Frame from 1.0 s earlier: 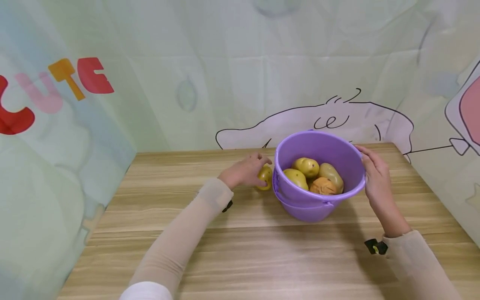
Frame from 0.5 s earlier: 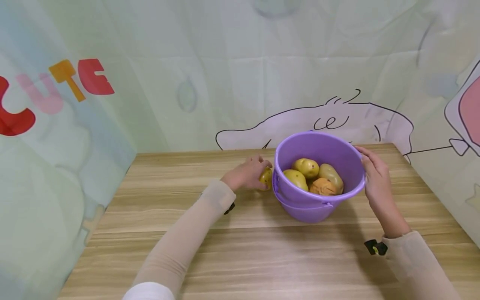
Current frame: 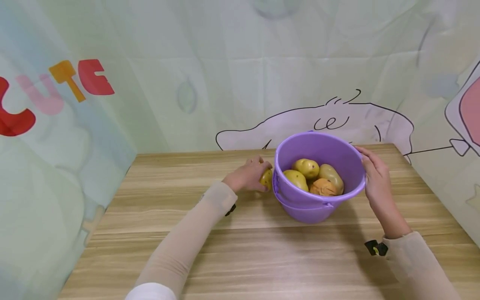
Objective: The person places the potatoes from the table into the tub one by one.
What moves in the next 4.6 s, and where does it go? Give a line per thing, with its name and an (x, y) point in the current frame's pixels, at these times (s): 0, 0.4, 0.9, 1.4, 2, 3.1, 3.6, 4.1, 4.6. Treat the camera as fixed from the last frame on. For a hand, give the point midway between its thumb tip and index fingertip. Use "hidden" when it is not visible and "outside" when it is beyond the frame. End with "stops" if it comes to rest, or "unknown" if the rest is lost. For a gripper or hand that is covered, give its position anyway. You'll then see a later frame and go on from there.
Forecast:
yellow potato: (266, 178) (266, 178) (265, 177) (262, 174) (258, 171) (258, 157) (264, 151) (278, 151) (299, 160)
left hand: (261, 179) (261, 178) (260, 178) (257, 174) (253, 171) (254, 157) (260, 152) (275, 152) (295, 162)

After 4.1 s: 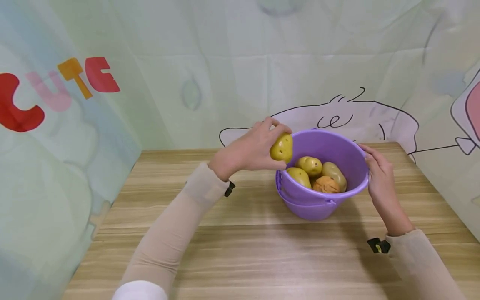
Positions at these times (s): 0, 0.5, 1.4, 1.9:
yellow potato: (281, 148) (302, 158) (311, 169) (311, 171)
left hand: (278, 150) (298, 160) (308, 165) (305, 164)

